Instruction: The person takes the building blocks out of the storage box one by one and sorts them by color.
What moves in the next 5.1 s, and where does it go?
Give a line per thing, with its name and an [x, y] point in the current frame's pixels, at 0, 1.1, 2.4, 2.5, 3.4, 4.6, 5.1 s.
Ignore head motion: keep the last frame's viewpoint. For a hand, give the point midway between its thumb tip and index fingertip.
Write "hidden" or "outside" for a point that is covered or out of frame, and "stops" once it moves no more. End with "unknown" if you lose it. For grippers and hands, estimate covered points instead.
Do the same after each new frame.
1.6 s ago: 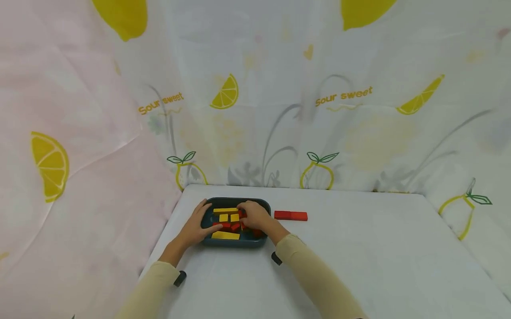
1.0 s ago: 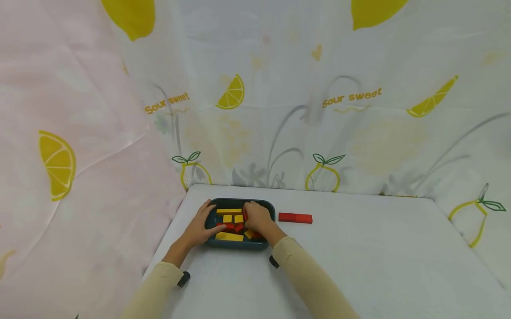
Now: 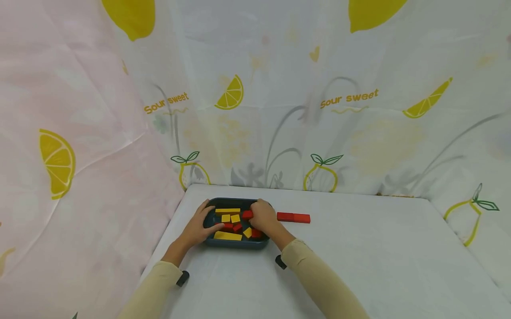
thick red rectangular block: [248, 214] [290, 204] [322, 214] stops
right hand: [246, 218] [287, 206] [319, 217] stops

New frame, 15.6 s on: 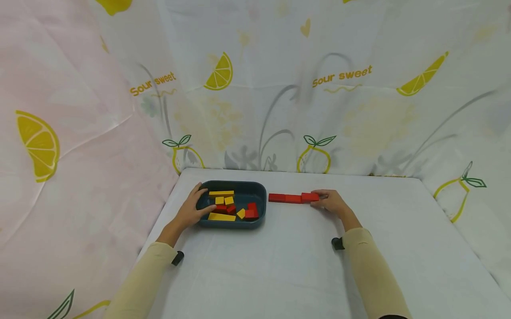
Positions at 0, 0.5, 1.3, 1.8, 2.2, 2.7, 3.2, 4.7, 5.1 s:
flat red rectangular block: [220, 208] [220, 208] [220, 208] [220, 208] [220, 208] [220, 208] [219, 208] [222, 195] [223, 199]
right hand: [307, 199] [307, 198] [285, 182] [238, 194] [219, 200] [213, 206] [215, 210] [219, 197] [219, 195]

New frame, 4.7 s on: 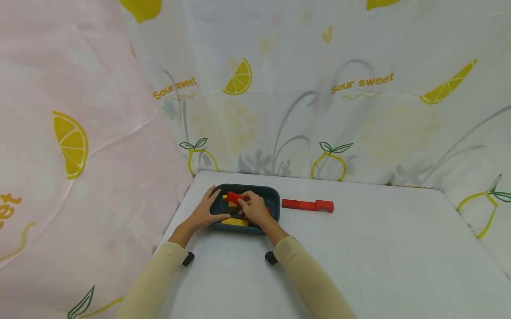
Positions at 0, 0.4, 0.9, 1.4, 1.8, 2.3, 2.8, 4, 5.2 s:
flat red rectangular block: [236, 198] [236, 202] [238, 203] [236, 205] [237, 205] [244, 203] [262, 202] [338, 197] [344, 210]
right hand: [233, 200] [234, 198] [231, 204] [229, 206] [231, 205] [238, 205] [256, 204] [334, 201] [341, 213]

